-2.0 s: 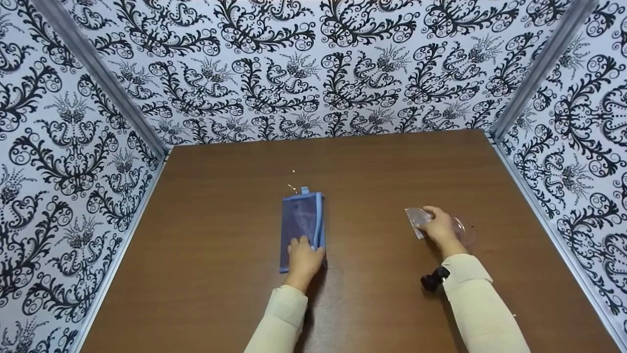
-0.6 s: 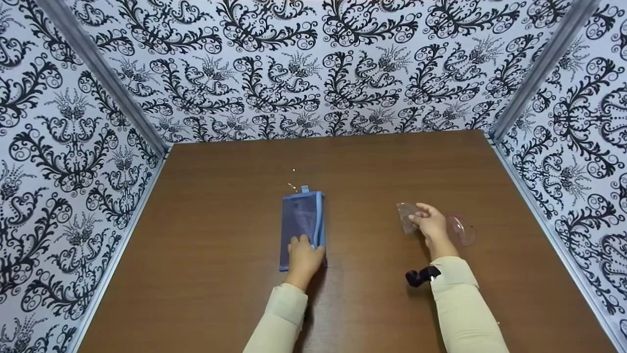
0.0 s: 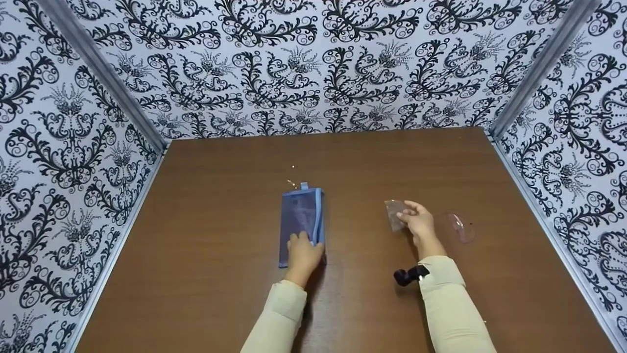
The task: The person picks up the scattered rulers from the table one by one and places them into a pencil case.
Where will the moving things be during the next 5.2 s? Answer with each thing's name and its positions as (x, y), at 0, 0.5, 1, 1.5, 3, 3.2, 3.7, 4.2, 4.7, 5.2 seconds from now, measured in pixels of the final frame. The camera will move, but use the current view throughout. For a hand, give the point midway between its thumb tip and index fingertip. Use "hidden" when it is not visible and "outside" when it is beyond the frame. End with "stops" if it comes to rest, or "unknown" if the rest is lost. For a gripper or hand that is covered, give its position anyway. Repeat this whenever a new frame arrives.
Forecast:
clear triangle ruler: (396, 213) (383, 214) (371, 214) (363, 214) (343, 214) (340, 213) (335, 213) (330, 216) (328, 218) (327, 221)
right hand: (404, 211) (391, 213) (379, 212) (371, 212) (350, 211) (348, 210) (342, 210) (335, 213) (329, 213) (325, 215)

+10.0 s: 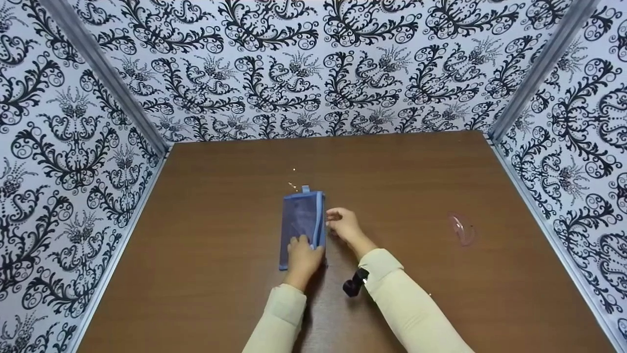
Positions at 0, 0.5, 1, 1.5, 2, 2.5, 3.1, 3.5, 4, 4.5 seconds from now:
right hand: (329, 222) (335, 215) (341, 214) (347, 213) (354, 212) (367, 210) (388, 207) (400, 206) unknown

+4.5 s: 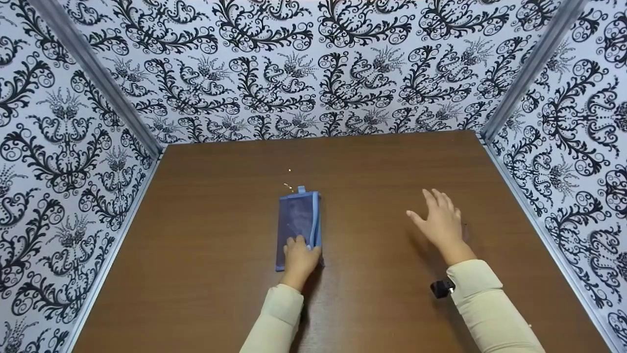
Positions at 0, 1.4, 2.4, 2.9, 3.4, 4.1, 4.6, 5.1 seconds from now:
pink transparent protractor: (464, 231) (464, 231) (464, 231) (458, 224) stops
right hand: (419, 204) (450, 206) (460, 213) (462, 217) (463, 221) (462, 224) stops

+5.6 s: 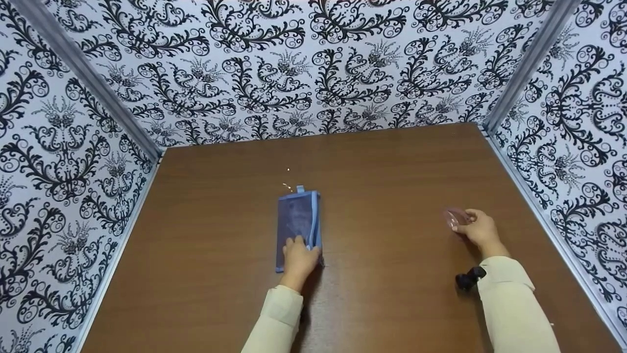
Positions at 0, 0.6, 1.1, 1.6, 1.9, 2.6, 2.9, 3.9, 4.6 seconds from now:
pink transparent protractor: (457, 220) (455, 220) (454, 220) (454, 220) (451, 219) (435, 213) (425, 212) (404, 212) (385, 212)
right hand: (462, 223) (461, 222) (461, 222) (461, 221) (458, 220) (442, 213) (431, 213) (410, 212) (392, 213)

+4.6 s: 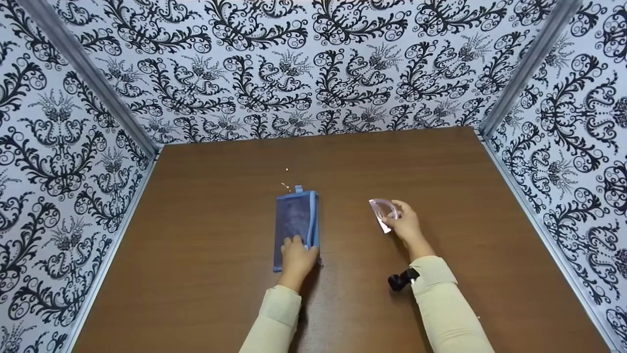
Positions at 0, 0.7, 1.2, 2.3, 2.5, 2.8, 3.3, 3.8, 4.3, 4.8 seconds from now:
pink transparent protractor: (383, 213) (369, 212) (361, 212) (343, 218) (341, 219) (337, 221) (331, 223) (327, 227) stops
right hand: (390, 214) (376, 212) (368, 212) (349, 218) (347, 220) (343, 221) (336, 224) (330, 227) (326, 230) (322, 230)

